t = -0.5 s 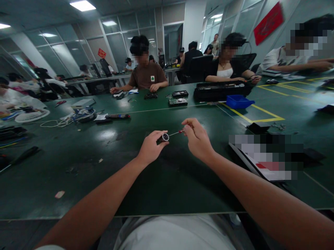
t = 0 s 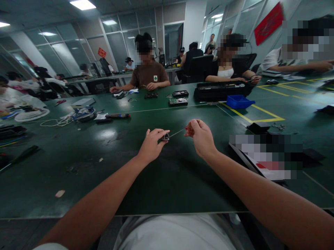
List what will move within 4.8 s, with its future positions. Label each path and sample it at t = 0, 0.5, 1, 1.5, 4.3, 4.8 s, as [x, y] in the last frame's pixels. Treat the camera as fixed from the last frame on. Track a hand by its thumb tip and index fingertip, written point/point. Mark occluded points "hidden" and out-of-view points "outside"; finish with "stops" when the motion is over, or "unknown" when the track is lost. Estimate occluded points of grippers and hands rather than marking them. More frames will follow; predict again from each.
black cylindrical device with silver rim: [165, 138] [166, 141] [162, 135] [173, 146] hidden hidden
small round end cap insert: [167, 138] [170, 141] [175, 148] hidden hidden hidden
left hand: [165, 141]/[170, 131] [167, 143]/[171, 134] [165, 138]/[166, 128] [176, 149]/[178, 143] unknown

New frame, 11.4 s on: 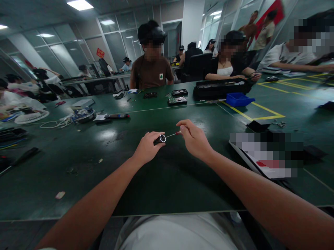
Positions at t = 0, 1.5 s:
small red-handled screwdriver: [177, 133] [185, 125]
black cylindrical device with silver rim: [161, 140] [174, 149]
left hand: [163, 143]/[165, 133] [178, 153]/[177, 150]
right hand: [181, 126]/[177, 127] [192, 117]/[188, 121]

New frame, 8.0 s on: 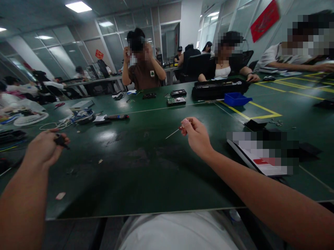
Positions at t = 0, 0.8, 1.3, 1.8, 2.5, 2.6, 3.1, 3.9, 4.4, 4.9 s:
right hand: [184, 120]/[181, 125] [181, 122]/[179, 126] [179, 124]/[178, 127] [177, 127]/[177, 132] [182, 122]/[180, 126] [185, 119]/[182, 126] [183, 121]/[180, 125] [179, 125]/[178, 128] [181, 125]/[176, 127] [184, 119]/[182, 126]

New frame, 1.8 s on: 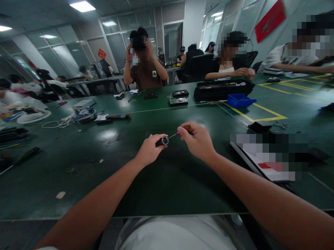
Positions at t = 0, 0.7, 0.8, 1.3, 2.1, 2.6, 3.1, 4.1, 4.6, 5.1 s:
small red-handled screwdriver: [177, 133] [179, 131] [183, 131] [181, 130] [179, 131] [179, 132] [183, 130] [190, 130] stops
black cylindrical device with silver rim: [163, 142] [162, 140] [163, 140] [163, 140] [163, 141] [161, 139] [163, 138] [166, 140] [156, 131] [147, 123]
small round end cap insert: [165, 141] [164, 139] [165, 139] [165, 139] [165, 140] [163, 138] [165, 137] [187, 137] hidden hidden
left hand: [166, 145]/[168, 136] [165, 144]/[168, 134] [165, 143]/[168, 134] [166, 144]/[168, 134] [166, 145]/[168, 134] [165, 144]/[167, 134] [165, 143]/[168, 132] [168, 144]/[171, 137] [188, 140]/[186, 136] [153, 124]/[155, 122]
right hand: [179, 128]/[179, 133] [184, 123]/[182, 127] [187, 120]/[185, 127] [185, 122]/[182, 126] [181, 126]/[180, 129] [184, 126]/[178, 128] [187, 120]/[185, 127] [196, 114]/[192, 124] [197, 113]/[193, 123] [195, 115]/[190, 124]

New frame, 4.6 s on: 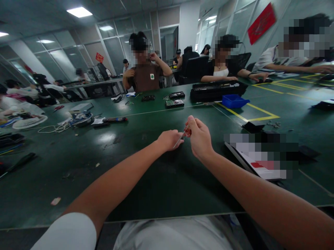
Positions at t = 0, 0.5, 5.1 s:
small red-handled screwdriver: [185, 131] [184, 130] [178, 135]
black cylindrical device with silver rim: [152, 134] [143, 126] [28, 152]
left hand: [183, 141]/[182, 138] [149, 127]/[151, 125] [45, 143]/[39, 148]
right hand: [190, 115]/[186, 125] [187, 117]/[184, 126] [180, 121]/[178, 129]

